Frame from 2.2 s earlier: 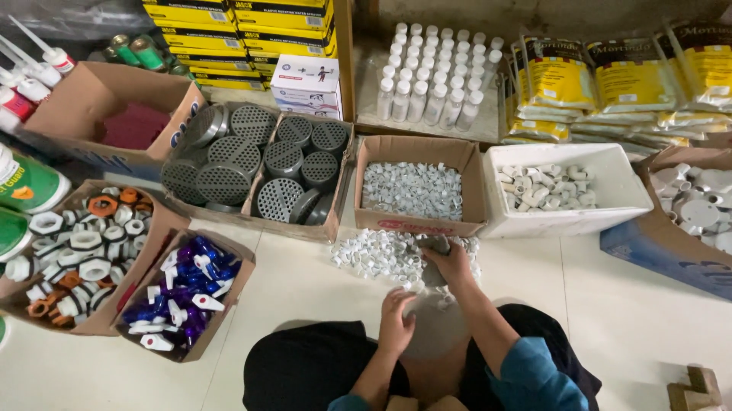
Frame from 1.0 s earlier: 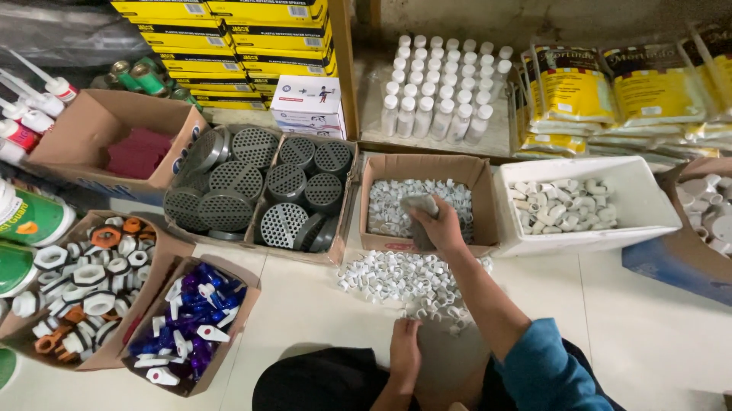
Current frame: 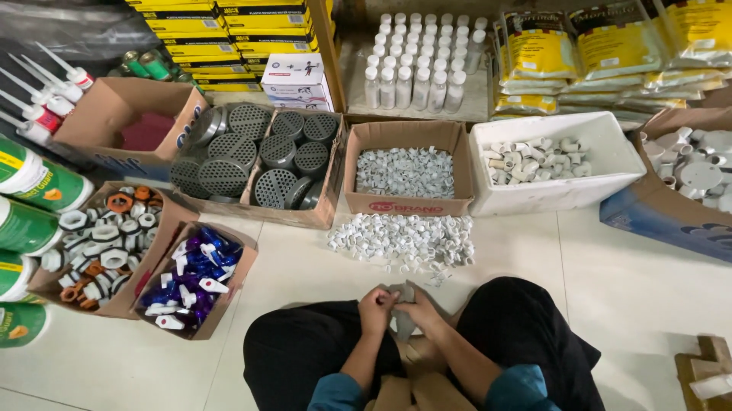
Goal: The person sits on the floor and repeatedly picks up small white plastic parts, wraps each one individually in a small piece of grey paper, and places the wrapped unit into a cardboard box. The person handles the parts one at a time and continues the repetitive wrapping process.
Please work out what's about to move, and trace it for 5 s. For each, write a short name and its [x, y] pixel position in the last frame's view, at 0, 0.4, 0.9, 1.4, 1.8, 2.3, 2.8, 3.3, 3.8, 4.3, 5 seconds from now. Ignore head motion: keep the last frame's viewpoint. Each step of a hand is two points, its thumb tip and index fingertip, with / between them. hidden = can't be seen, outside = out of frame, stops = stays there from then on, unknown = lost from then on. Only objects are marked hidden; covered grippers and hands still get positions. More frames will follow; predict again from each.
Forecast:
grey cloth-like sheet: [404, 311] [413, 302] [411, 304] [409, 303] [414, 306] [414, 304] [422, 303] [416, 304] [417, 309] [420, 227] [414, 219]
small white plastic clip: [390, 297] [401, 299] [395, 294] [396, 290] [397, 288] [397, 287] [407, 299] [410, 299] [403, 290] hidden hidden
left hand: [398, 293]/[391, 301] [404, 301]/[398, 290] [399, 294]/[392, 290] [409, 309]/[399, 301] [396, 294]/[394, 290] [396, 291]/[396, 295] [412, 301]/[410, 298] [410, 305]/[412, 302] [405, 297]/[403, 299] [399, 302]/[403, 294] [407, 298]/[413, 289]
right hand: [393, 303]/[408, 281] [398, 290]/[416, 279] [400, 291]/[410, 283] [392, 292]/[406, 292] [413, 283]/[419, 283] [406, 281]/[414, 284] [407, 284]/[422, 286] [418, 281]/[413, 288] [396, 289]/[407, 303] [405, 207]/[411, 221] [410, 202]/[412, 203]

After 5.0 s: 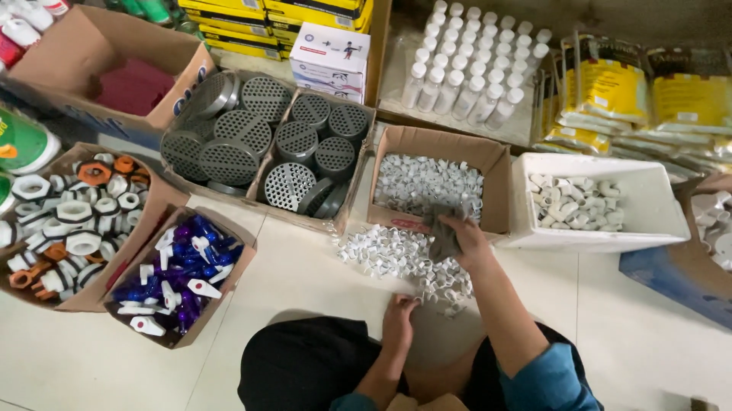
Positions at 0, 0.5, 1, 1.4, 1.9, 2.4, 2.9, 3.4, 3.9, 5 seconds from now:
grey cloth-like sheet: [441, 233] [432, 327] [418, 309] [417, 311] [418, 323] [422, 309] [422, 320] [420, 331] [420, 320] [425, 315]
small white plastic clip: [416, 299] [407, 301] [403, 302] [406, 304] [406, 308] [405, 305] [404, 304] [407, 311] [401, 303] [416, 315]
left hand: [413, 309]/[420, 300] [412, 307]/[405, 299] [405, 304]/[396, 296] [409, 309]/[396, 292] [413, 312]/[399, 304] [410, 309]/[396, 295] [408, 307]/[399, 297] [415, 318]/[405, 304] [408, 310]/[400, 296] [419, 322]/[418, 314]
right hand: [441, 215]/[441, 215] [438, 308]/[446, 313] [412, 309]/[414, 297] [415, 307]/[414, 297] [418, 311]/[405, 307] [419, 312]/[409, 302] [411, 307]/[421, 292] [405, 316]/[414, 308] [410, 320]/[408, 307] [418, 306]/[425, 300]

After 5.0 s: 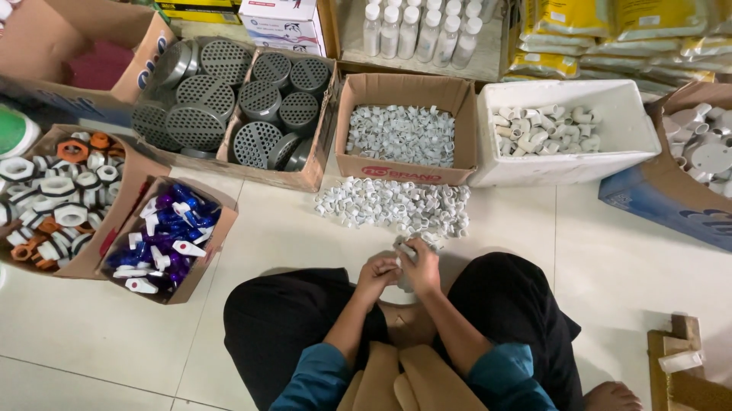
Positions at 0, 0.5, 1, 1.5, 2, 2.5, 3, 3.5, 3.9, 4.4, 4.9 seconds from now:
grey cloth-like sheet: [405, 260] [409, 281] [419, 263] [397, 146] [420, 234] [400, 280] [414, 277] [403, 267] [408, 277] [403, 264] [402, 270]
small white plastic clip: [397, 261] [397, 254] [413, 235] hidden hidden hidden hidden hidden hidden hidden hidden
small white plastic clip: hidden hidden hidden hidden [404, 249] [391, 259] [407, 259] [400, 256] [394, 254] stops
left hand: [401, 268]/[400, 262] [394, 260]/[392, 254] [397, 259]/[391, 239] [410, 271]/[428, 253] [404, 253]/[408, 251] [392, 258]/[389, 253] [400, 265]/[404, 254] [397, 256]/[395, 259] [400, 257]/[395, 250] [390, 253]/[398, 258] [402, 262]/[387, 255]
right hand: [397, 253]/[403, 246] [390, 265]/[399, 251] [407, 231]/[430, 228] [394, 114]/[404, 125] [421, 214]/[424, 216] [384, 255]/[402, 258] [399, 256]/[410, 249] [400, 279]/[394, 244] [402, 273]/[411, 239] [403, 271]/[395, 243] [392, 255]/[394, 249]

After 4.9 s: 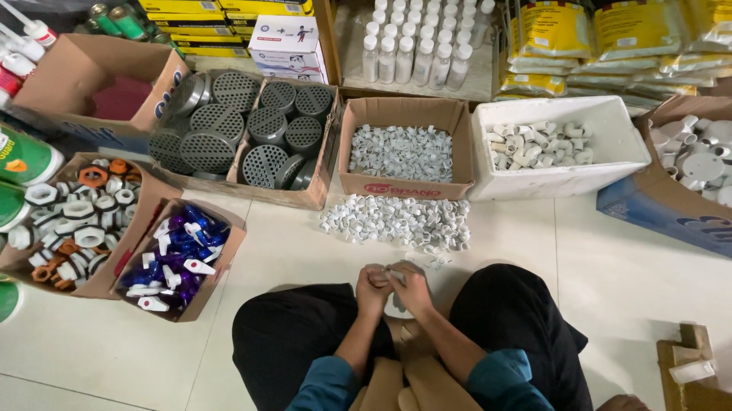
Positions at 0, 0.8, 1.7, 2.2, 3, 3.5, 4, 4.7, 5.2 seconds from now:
grey cloth-like sheet: [397, 285] [407, 302] [415, 271] [391, 170] [410, 308] [407, 302] [414, 303] [403, 298] [403, 288]
small white plastic clip: hidden hidden hidden hidden [380, 252] [399, 277] stops
left hand: [397, 277]/[382, 271] [403, 285]/[395, 265] [379, 274]/[385, 264] [387, 282]/[392, 266] [378, 261]/[378, 246] [410, 280]/[401, 270] [410, 297]/[404, 282] [398, 279]/[393, 273] [400, 281]/[395, 271]
right hand: [386, 271]/[389, 265] [389, 268]/[398, 281] [412, 240]/[417, 245] [380, 161]/[384, 152] [413, 294]/[409, 294] [395, 269]/[405, 280] [394, 284]/[404, 292] [400, 291]/[402, 274] [403, 268]/[404, 269]

